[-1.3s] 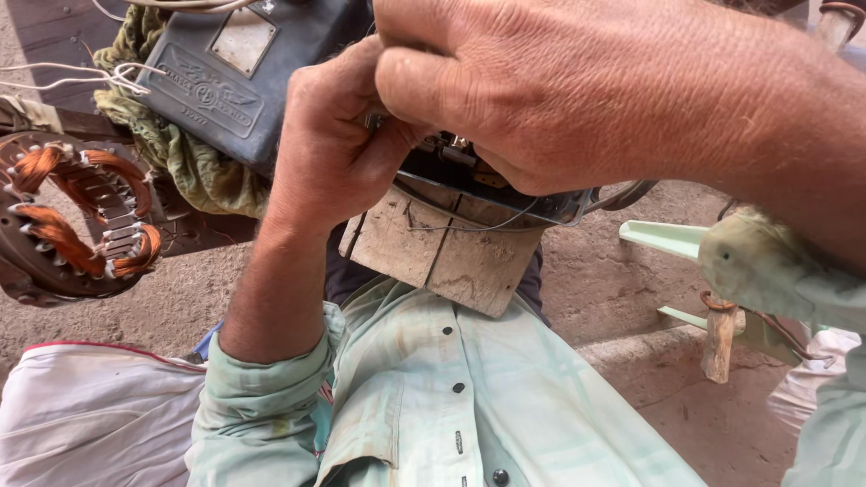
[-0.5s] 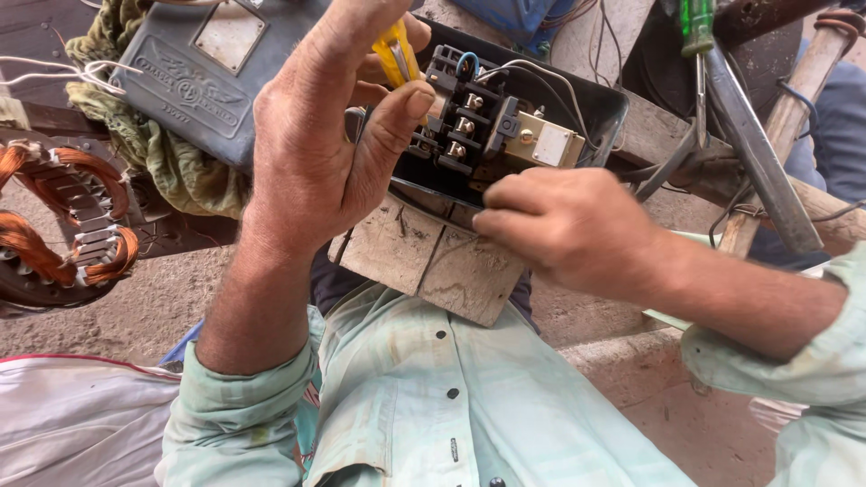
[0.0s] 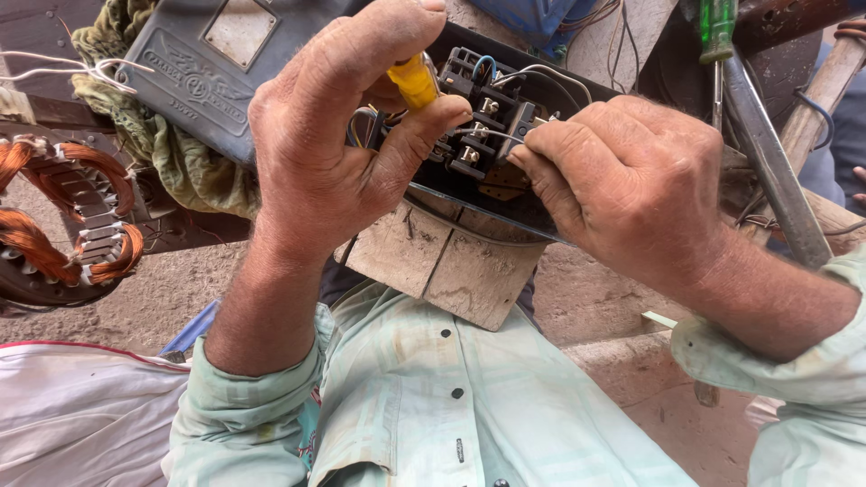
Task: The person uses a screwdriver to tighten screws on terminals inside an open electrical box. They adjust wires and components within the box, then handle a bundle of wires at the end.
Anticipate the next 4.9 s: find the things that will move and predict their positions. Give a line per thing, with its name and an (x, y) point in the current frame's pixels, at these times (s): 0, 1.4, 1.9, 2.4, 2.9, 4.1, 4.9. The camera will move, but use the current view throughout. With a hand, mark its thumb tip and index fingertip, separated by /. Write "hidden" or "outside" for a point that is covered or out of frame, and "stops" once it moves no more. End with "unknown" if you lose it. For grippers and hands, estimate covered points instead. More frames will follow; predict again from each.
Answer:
yellow-handled screwdriver: (413, 78) (331, 135) (317, 134) (322, 121) (312, 122) (302, 141) (335, 145)
thin grey wire: (501, 134) (418, 184) (403, 179) (401, 171) hidden hidden hidden
left hand: (461, 110)/(418, 38) (390, 163)/(326, 88) (367, 174)/(313, 83) (361, 158)/(322, 74) (359, 173)/(317, 74) (358, 162)/(310, 110) (404, 174)/(376, 121)
right hand: (503, 153)/(538, 146) (429, 193)/(463, 187) (417, 192)/(446, 183) (413, 196)/(425, 166) (414, 178)/(422, 160) (399, 165)/(410, 153) (403, 164)/(406, 147)

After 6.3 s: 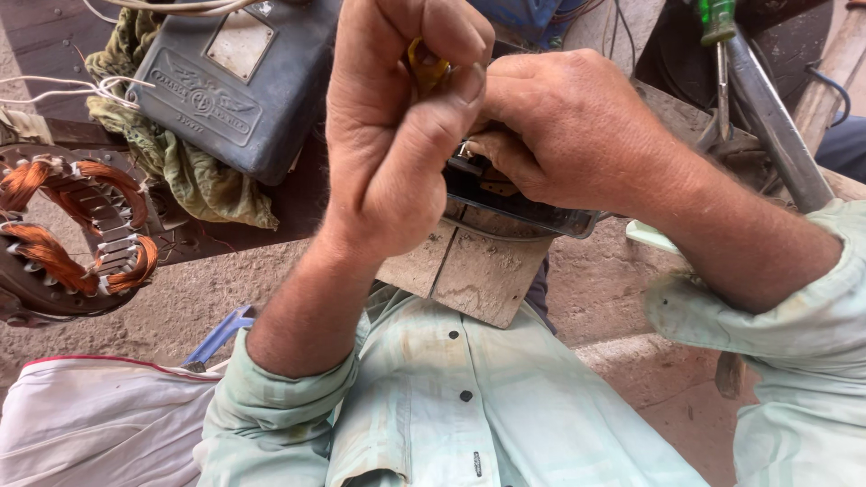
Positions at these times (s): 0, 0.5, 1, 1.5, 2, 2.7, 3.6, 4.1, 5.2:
left hand: (470, 67)/(449, 45) (380, 42)/(422, 113) (443, 7)/(466, 87) (502, 71)/(458, 140) (473, 59)/(466, 132) (410, 71)/(443, 87) (460, 86)/(482, 121) (444, 78)/(461, 130) (607, 125)/(552, 157)
right hand: (476, 143)/(472, 118) (477, 137)/(484, 119) (481, 138)/(485, 117) (483, 135)/(486, 108) (481, 143)/(489, 119) (483, 145)/(496, 129) (481, 148)/(498, 129) (482, 146)/(497, 126) (488, 147)/(508, 135)

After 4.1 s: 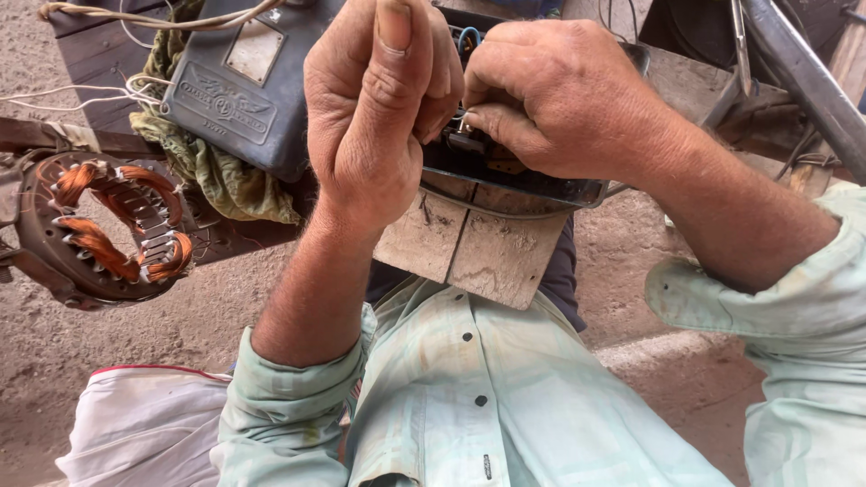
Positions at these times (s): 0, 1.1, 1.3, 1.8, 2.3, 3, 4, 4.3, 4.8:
yellow-handled screwdriver: hidden hidden hidden (462, 83) (462, 109) (472, 73) (452, 99) (450, 112) (450, 111)
left hand: (389, 27)/(427, 88) (562, 56)/(527, 110) (449, 54)/(482, 97) (488, 110)/(417, 25) (468, 153)/(435, 152) (462, 151)/(426, 147) (461, 151)/(427, 142) (460, 149)/(428, 142) (457, 144)/(425, 128)
right hand: (471, 117)/(484, 95) (479, 119)/(498, 104) (493, 115)/(497, 42) (479, 88)/(490, 64) (480, 88)/(501, 73) (445, 66)/(479, 56) (468, 100)/(460, 70) (476, 119)/(448, 91) (479, 82)/(476, 60)

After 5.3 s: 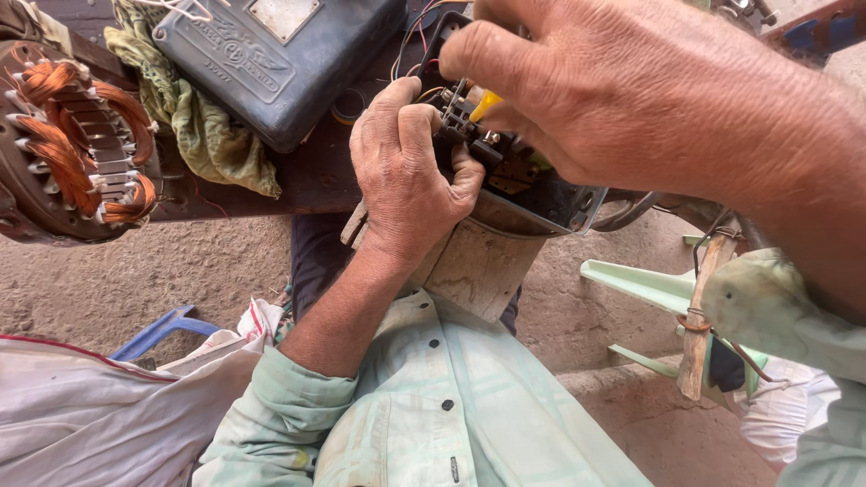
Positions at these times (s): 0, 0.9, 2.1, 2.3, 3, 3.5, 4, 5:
yellow-handled screwdriver: (487, 101) (479, 119) (462, 126) (461, 123) hidden hidden (519, 84) (688, 64)
left hand: (454, 152)/(432, 117) (452, 159)/(425, 123) (447, 159)/(420, 123) (447, 159)/(423, 123) (440, 152)/(415, 118) (445, 178)/(414, 153) (465, 174)/(420, 160) (456, 173)/(420, 161)
right hand: (489, 109)/(477, 58) (487, 124)/(524, 94) (490, 94)/(511, 84) (489, 95)/(508, 83) (450, 105)/(461, 84) (405, 139)/(437, 101) (521, 117)/(550, 82) (656, 70)/(655, 77)

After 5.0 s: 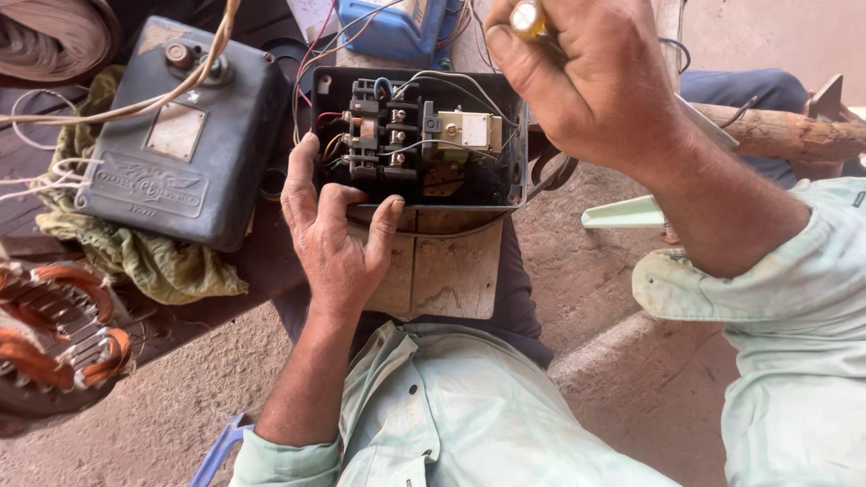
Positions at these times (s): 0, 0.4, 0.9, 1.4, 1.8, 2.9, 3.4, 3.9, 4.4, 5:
yellow-handled screwdriver: (529, 20) (505, 109) (450, 124) (449, 124) (534, 42) (839, 93) (805, 127) (777, 154) (538, 143) (546, 106)
thin grey wire: (457, 145) (457, 145) (416, 143) (417, 135) (442, 161) (442, 161) (442, 161) (442, 161) (456, 140) (457, 112)
left hand: (398, 198)/(364, 202) (400, 200)/(365, 202) (411, 208)/(364, 201) (410, 207)/(365, 200) (408, 208)/(363, 200) (405, 221)/(360, 214) (386, 233)/(334, 224) (404, 222)/(352, 216) (415, 208)/(371, 198) (415, 206)/(368, 196)
right hand: (506, 37)/(509, 43) (478, 156)/(476, 122) (434, 163)/(438, 117) (426, 145)/(436, 124) (498, 76)/(504, 50) (774, 104)/(793, 81) unknown

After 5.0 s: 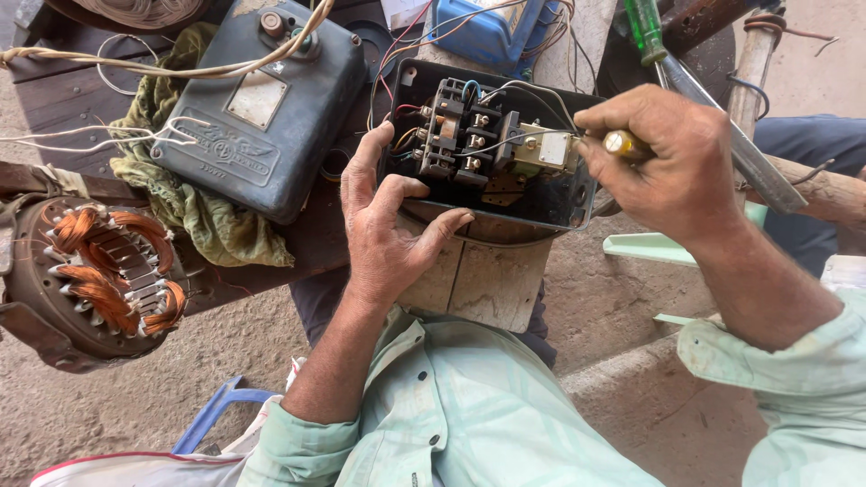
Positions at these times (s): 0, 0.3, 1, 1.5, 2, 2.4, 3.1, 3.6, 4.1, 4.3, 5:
yellow-handled screwdriver: (624, 145) (593, 91) (501, 60) (503, 52) (498, 47) (513, 6) (497, 19) (506, 11) outside outside outside
thin grey wire: (530, 134) (524, 98) (521, 138) (516, 145) stops
right hand: (586, 140)/(591, 130) (555, 98)/(556, 83) (478, 85)/(478, 62) (482, 74)/(478, 66) (488, 68)/(463, 54) (502, 20)/(484, 31) outside/(493, 8) outside/(498, 3) outside stops

